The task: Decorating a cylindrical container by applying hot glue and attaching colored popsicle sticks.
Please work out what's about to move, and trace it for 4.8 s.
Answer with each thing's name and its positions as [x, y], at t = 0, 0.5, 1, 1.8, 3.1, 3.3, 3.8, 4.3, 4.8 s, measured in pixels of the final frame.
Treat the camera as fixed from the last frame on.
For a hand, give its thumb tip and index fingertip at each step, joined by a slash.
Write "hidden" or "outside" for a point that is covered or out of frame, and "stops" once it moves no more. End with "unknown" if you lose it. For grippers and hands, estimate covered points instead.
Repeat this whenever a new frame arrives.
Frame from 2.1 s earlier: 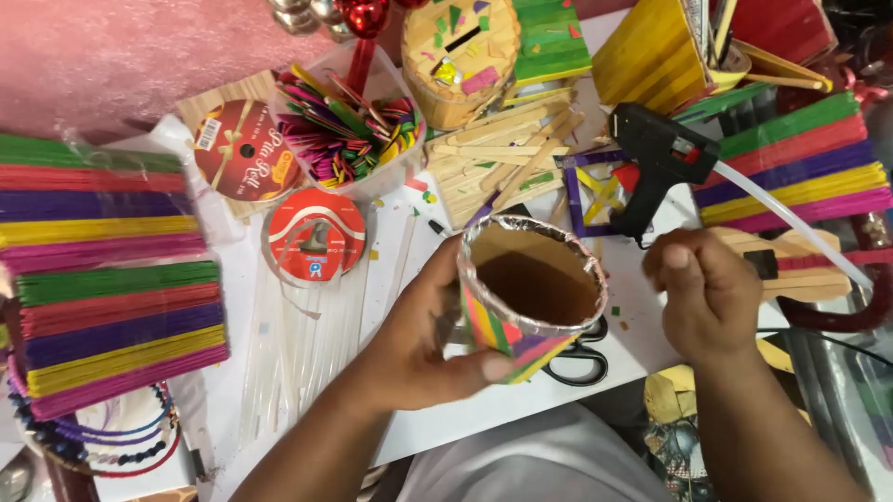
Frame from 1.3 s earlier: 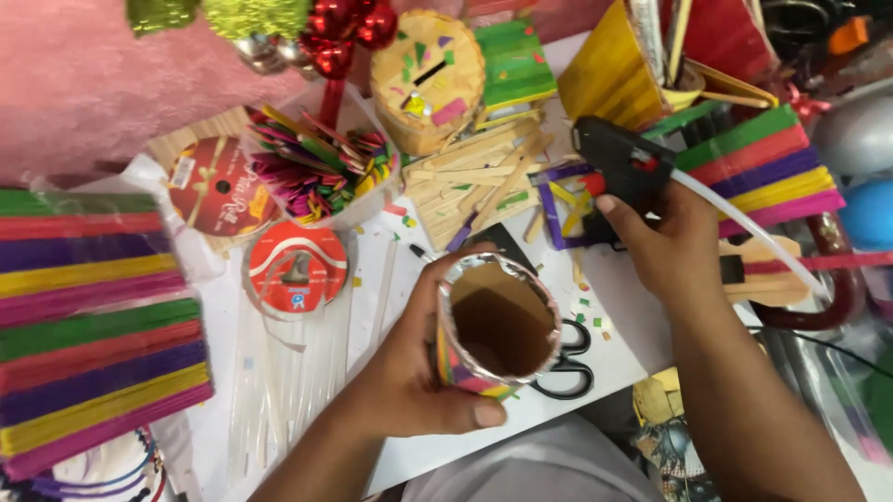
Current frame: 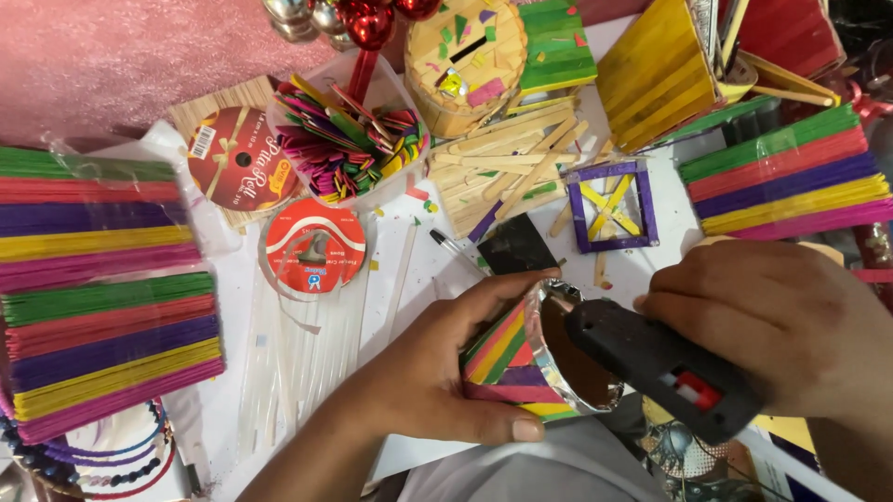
cylindrical container covered in colored popsicle sticks: [537, 353] [534, 359] [536, 362] [537, 361] [548, 360] [548, 361] [551, 356] [555, 357] [561, 356]
black hot glue gun: [661, 368] [650, 376] [648, 378] [654, 379] [676, 375] [685, 378] [694, 376] [666, 371] [664, 378]
left hand: [534, 434]/[550, 274] [544, 442]/[552, 282] [545, 443]/[552, 282] [545, 444]/[551, 282] [553, 441]/[551, 290] [553, 440]/[553, 291] [553, 428]/[552, 287] [570, 404]/[559, 300] [573, 397]/[570, 308]
right hand: [664, 346]/[648, 305] [663, 348]/[663, 317] [670, 341]/[676, 325] [684, 341]/[692, 333] [694, 349]/[707, 333] [696, 370]/[712, 333] [707, 376]/[693, 322] [687, 359]/[691, 327] [692, 363]/[698, 339]

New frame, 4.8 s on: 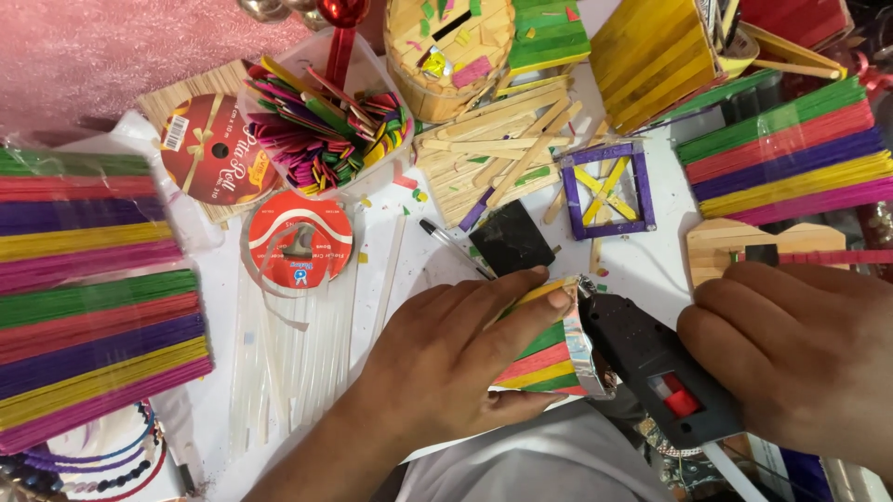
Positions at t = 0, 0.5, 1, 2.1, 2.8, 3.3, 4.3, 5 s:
cylindrical container covered in colored popsicle sticks: [553, 349] [548, 354] [545, 369] [543, 375] [538, 351] [522, 305] [531, 319] [542, 359]
black hot glue gun: [659, 368] [662, 375] [658, 391] [668, 405] [708, 348] [686, 148] [658, 151] [666, 152]
left hand: [565, 390]/[560, 300] [566, 420]/[551, 294] [548, 454]/[552, 285] [522, 441]/[563, 307] [519, 423]/[545, 281] [500, 386]/[499, 241] [505, 410]/[505, 251] [540, 434]/[554, 278]
right hand: [688, 350]/[694, 326] [694, 340]/[698, 331] [673, 360]/[687, 334] [672, 370]/[683, 344] [675, 379]/[651, 310] [673, 178]/[672, 164] [628, 227]/[677, 234] [598, 292]/[593, 295]

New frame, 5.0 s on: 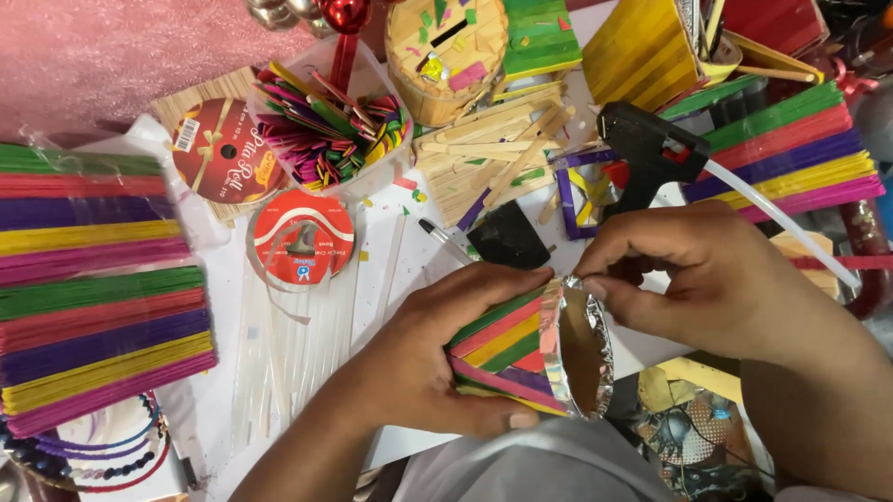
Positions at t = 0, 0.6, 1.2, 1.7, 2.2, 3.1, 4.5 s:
cylindrical container covered in colored popsicle sticks: [533, 349] [527, 347] [529, 345] [529, 344] [529, 347] [523, 330] [529, 366]
left hand: [531, 421]/[545, 272] [527, 413]/[541, 273] [531, 413]/[545, 274] [518, 413]/[540, 274] [502, 404]/[544, 286] [506, 385]/[533, 272] [493, 406]/[551, 306]
right hand: [588, 288]/[584, 290] [590, 291]/[577, 283] [576, 292]/[574, 264] [673, 241]/[670, 276] [592, 270]/[603, 281] [592, 296]/[564, 221] [553, 341]/[532, 293]

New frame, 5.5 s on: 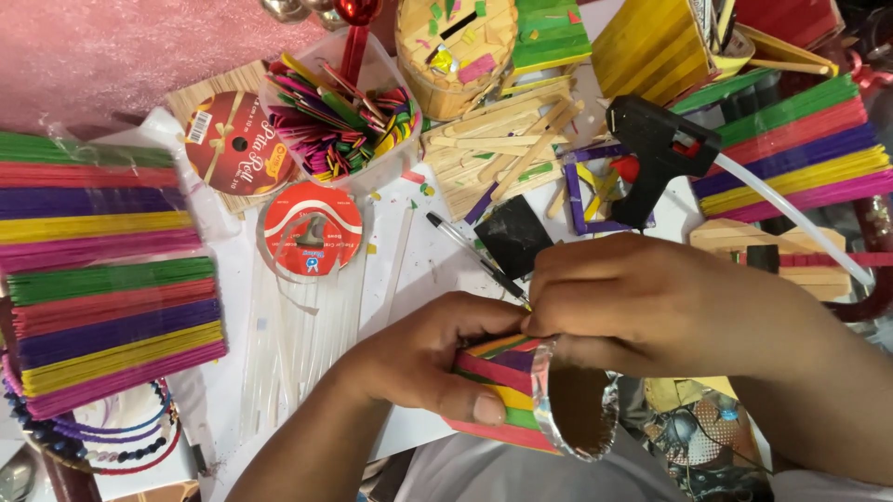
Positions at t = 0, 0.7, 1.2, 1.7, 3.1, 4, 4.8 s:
cylindrical container covered in colored popsicle sticks: [533, 397] [493, 253] [506, 259] [500, 261] [510, 255] [497, 251] [481, 244]
left hand: [493, 409]/[517, 379] [532, 309]/[454, 199] [521, 312]/[472, 221] [496, 320]/[445, 194] [519, 317]/[474, 261] [514, 307]/[458, 253] [407, 279]/[434, 209]
right hand: [542, 350]/[558, 342] [551, 288]/[555, 270] [570, 294]/[561, 290] [570, 337]/[557, 327] [613, 258]/[581, 266] [645, 205]/[637, 204] [630, 221]/[625, 239]

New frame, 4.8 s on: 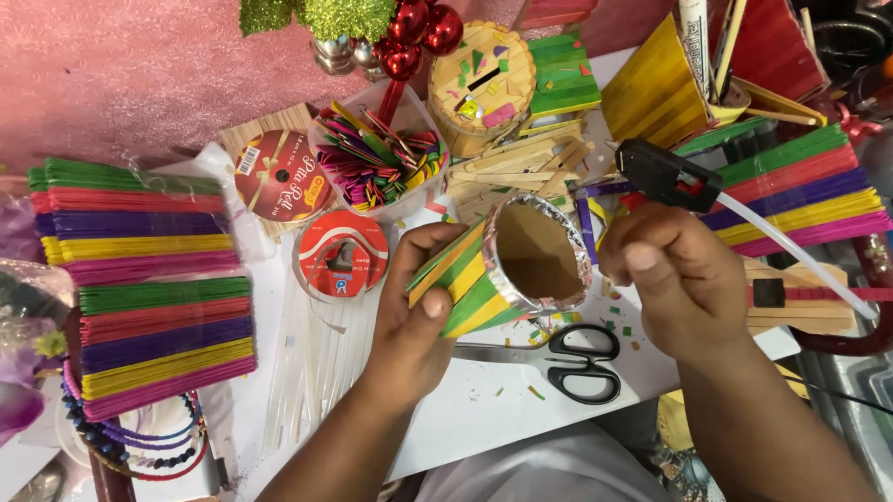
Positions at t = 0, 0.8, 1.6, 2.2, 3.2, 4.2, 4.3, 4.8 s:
cylindrical container covered in colored popsicle sticks: [502, 268] [517, 279] [514, 273] [525, 276] [510, 260] [514, 293] [515, 298] [522, 316]
left hand: [437, 297]/[459, 236] [472, 308]/[486, 249] [480, 316]/[478, 242] [490, 306]/[490, 258] [436, 271]/[491, 226] [556, 358]/[501, 236] [551, 363]/[503, 246] [550, 344]/[508, 265]
right hand: [638, 251]/[634, 267] [621, 235]/[606, 186] [586, 328]/[583, 307] [581, 301]/[586, 229] [590, 271]/[594, 255] [549, 365]/[532, 335] [545, 377]/[521, 357] [584, 424]/[551, 345]

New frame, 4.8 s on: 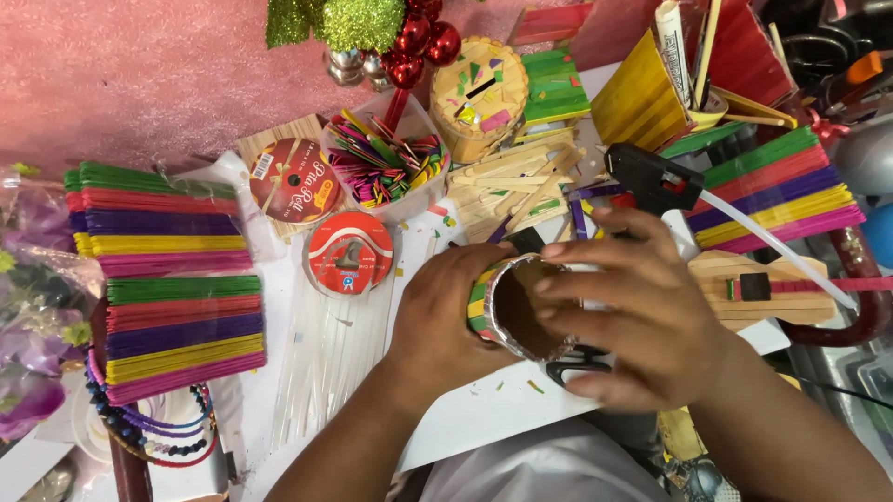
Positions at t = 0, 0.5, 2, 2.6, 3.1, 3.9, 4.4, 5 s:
cylindrical container covered in colored popsicle sticks: [519, 304] [537, 325] [522, 286] [518, 283] [518, 252] [520, 251] [524, 247] [532, 242]
left hand: [546, 331]/[505, 255] [544, 355]/[528, 270] [546, 346]/[516, 240] [523, 326]/[520, 312] [471, 285]/[483, 273] [479, 265]/[477, 261] [475, 263]/[471, 266] [479, 270]/[482, 271]
right hand: [575, 391]/[545, 324] [534, 297]/[529, 253] [537, 323]/[547, 320] [542, 341]/[529, 299] [516, 312]/[522, 179] [505, 295]/[521, 217] [505, 287]/[526, 232] [534, 298]/[553, 230]

